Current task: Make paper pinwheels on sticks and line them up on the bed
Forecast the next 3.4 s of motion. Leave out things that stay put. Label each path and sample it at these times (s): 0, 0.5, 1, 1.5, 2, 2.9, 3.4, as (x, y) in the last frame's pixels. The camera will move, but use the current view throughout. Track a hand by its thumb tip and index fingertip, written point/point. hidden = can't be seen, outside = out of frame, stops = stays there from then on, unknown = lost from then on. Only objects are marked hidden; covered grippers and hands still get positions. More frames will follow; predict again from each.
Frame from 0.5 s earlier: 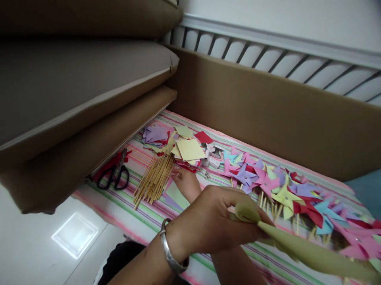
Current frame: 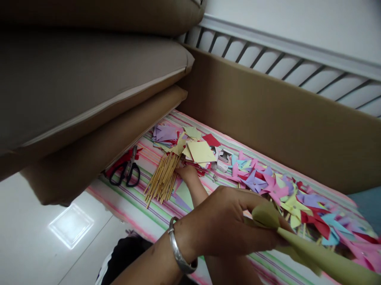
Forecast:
yellow paper pinwheel: (292, 240) (238, 177) (240, 169) (256, 192) (334, 251) (327, 242) (326, 240)
thin wooden stick: hidden (218, 207) (240, 225) (233, 205) (283, 219) (280, 219) (278, 217)
left hand: (297, 242)/(309, 245) (247, 182)/(242, 174) (245, 176)/(242, 165) (252, 194)/(244, 182) (287, 232)/(292, 234) (282, 222)/(288, 225) (281, 222)/(289, 224)

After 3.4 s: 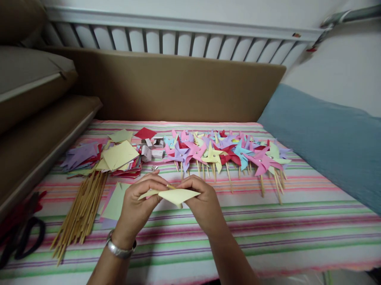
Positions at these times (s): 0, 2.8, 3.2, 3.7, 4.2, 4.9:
yellow paper pinwheel: (172, 196) (254, 158) (251, 163) stops
thin wooden stick: (171, 187) (265, 180) (250, 185) stops
light green paper square with diagonal cuts: (115, 201) (115, 201) (115, 201) (115, 201) (115, 201) (125, 205)
left hand: (167, 193)/(169, 192) (168, 230)/(168, 222) (167, 232)/(169, 226) (163, 282)/(171, 264) (108, 234)/(118, 215) (118, 223)/(119, 209)
right hand: (179, 192)/(178, 192) (252, 185)/(251, 186) (260, 228)/(254, 219) outside outside outside

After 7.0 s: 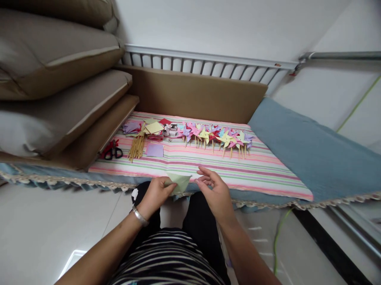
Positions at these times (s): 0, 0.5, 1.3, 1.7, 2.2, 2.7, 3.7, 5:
yellow paper pinwheel: (226, 139) (226, 139) (226, 139) (226, 139) (226, 139) (226, 139) (222, 154) (202, 157)
light green paper square with diagonal cuts: (179, 182) (183, 186) (177, 180) (177, 177) (176, 177) (172, 177) (169, 156) (166, 147)
left hand: (178, 184)/(176, 190) (176, 189)/(181, 174) (174, 184)/(180, 179) (179, 181)/(179, 176) (179, 181)/(177, 176) (175, 182)/(173, 176) (171, 161)/(169, 156) (189, 162)/(194, 155)
right hand: (197, 179)/(198, 167) (194, 185)/(189, 185) (191, 196)/(181, 192) (188, 197)/(183, 193) (186, 196)/(179, 192) (232, 174)/(231, 174) (221, 156)/(220, 158) (221, 148)/(223, 149)

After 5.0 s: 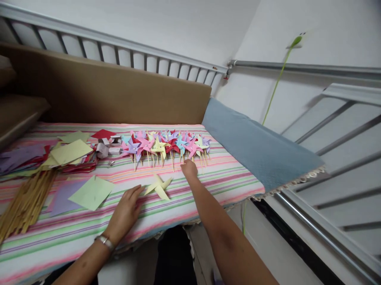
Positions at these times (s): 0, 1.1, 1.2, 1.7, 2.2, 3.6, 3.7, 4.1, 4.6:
yellow paper pinwheel: (159, 187) (149, 175) (140, 172) (112, 170) (117, 171) (117, 166) (117, 166) (115, 166) (117, 170)
thin wooden stick: hidden (178, 176) (170, 167) (137, 162) (132, 162) (134, 158) (134, 157) (133, 157) (126, 158)
left hand: (140, 201)/(146, 187) (142, 173)/(142, 177) (134, 170)/(134, 175) (109, 166)/(110, 166) (113, 168)/(112, 169) (122, 164)/(125, 162) (122, 164)/(125, 162) (119, 164)/(121, 163) (117, 170)/(118, 171)
right hand: (183, 162)/(185, 161) (170, 181)/(170, 181) (162, 174)/(162, 174) (124, 170)/(127, 161) (121, 172)/(124, 161) (122, 165)/(125, 166) (122, 164)/(126, 166) (123, 162)/(125, 164) (128, 159)/(125, 162)

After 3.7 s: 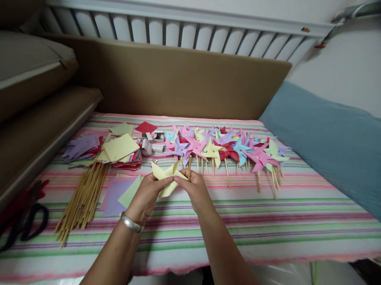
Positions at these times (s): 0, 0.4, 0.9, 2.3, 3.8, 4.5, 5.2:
yellow paper pinwheel: (169, 177) (166, 177) (175, 192) (179, 183) (180, 182) (179, 179) (163, 172)
thin wooden stick: (189, 169) (189, 168) (180, 170) (173, 172) (173, 172) (170, 171) (182, 180)
left hand: (176, 177)/(175, 171) (172, 176)/(171, 172) (174, 190)/(174, 189) (169, 178)/(176, 178) (171, 178)/(175, 180) (172, 178)/(172, 179) (165, 170)/(159, 166)
right hand: (175, 176)/(177, 177) (176, 174)/(176, 174) (183, 172)/(177, 173) (182, 180)/(175, 176) (183, 180)/(176, 177) (180, 176)/(173, 177) (176, 180)/(170, 174)

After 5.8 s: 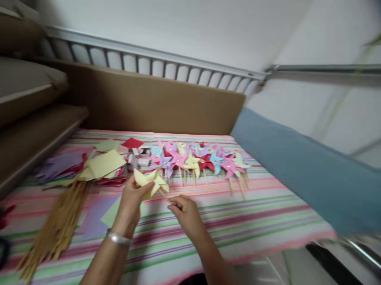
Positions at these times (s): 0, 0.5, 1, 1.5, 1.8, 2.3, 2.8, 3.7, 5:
yellow paper pinwheel: (152, 182) (219, 165) (217, 168) stops
thin wooden stick: (166, 197) (221, 183) (218, 183) stops
light green paper square with diagonal cuts: (114, 214) (114, 214) (114, 214) (114, 214) (117, 219) (139, 190) (158, 190) (151, 195) (140, 184)
left hand: (156, 180)/(147, 173) (138, 182)/(130, 169) (115, 176)/(108, 167) (89, 176)/(85, 170) (89, 180)/(88, 173) (120, 178)/(125, 178) (153, 182)/(160, 182) (155, 196)/(156, 193) (146, 188)/(147, 186)
right hand: (169, 206)/(166, 203) (220, 185)/(219, 186) (214, 196)/(214, 191) (137, 202)/(139, 195) (129, 208)/(132, 198) (156, 187)/(154, 184) (168, 186)/(165, 186) (162, 190)/(159, 190) (150, 195)/(149, 196)

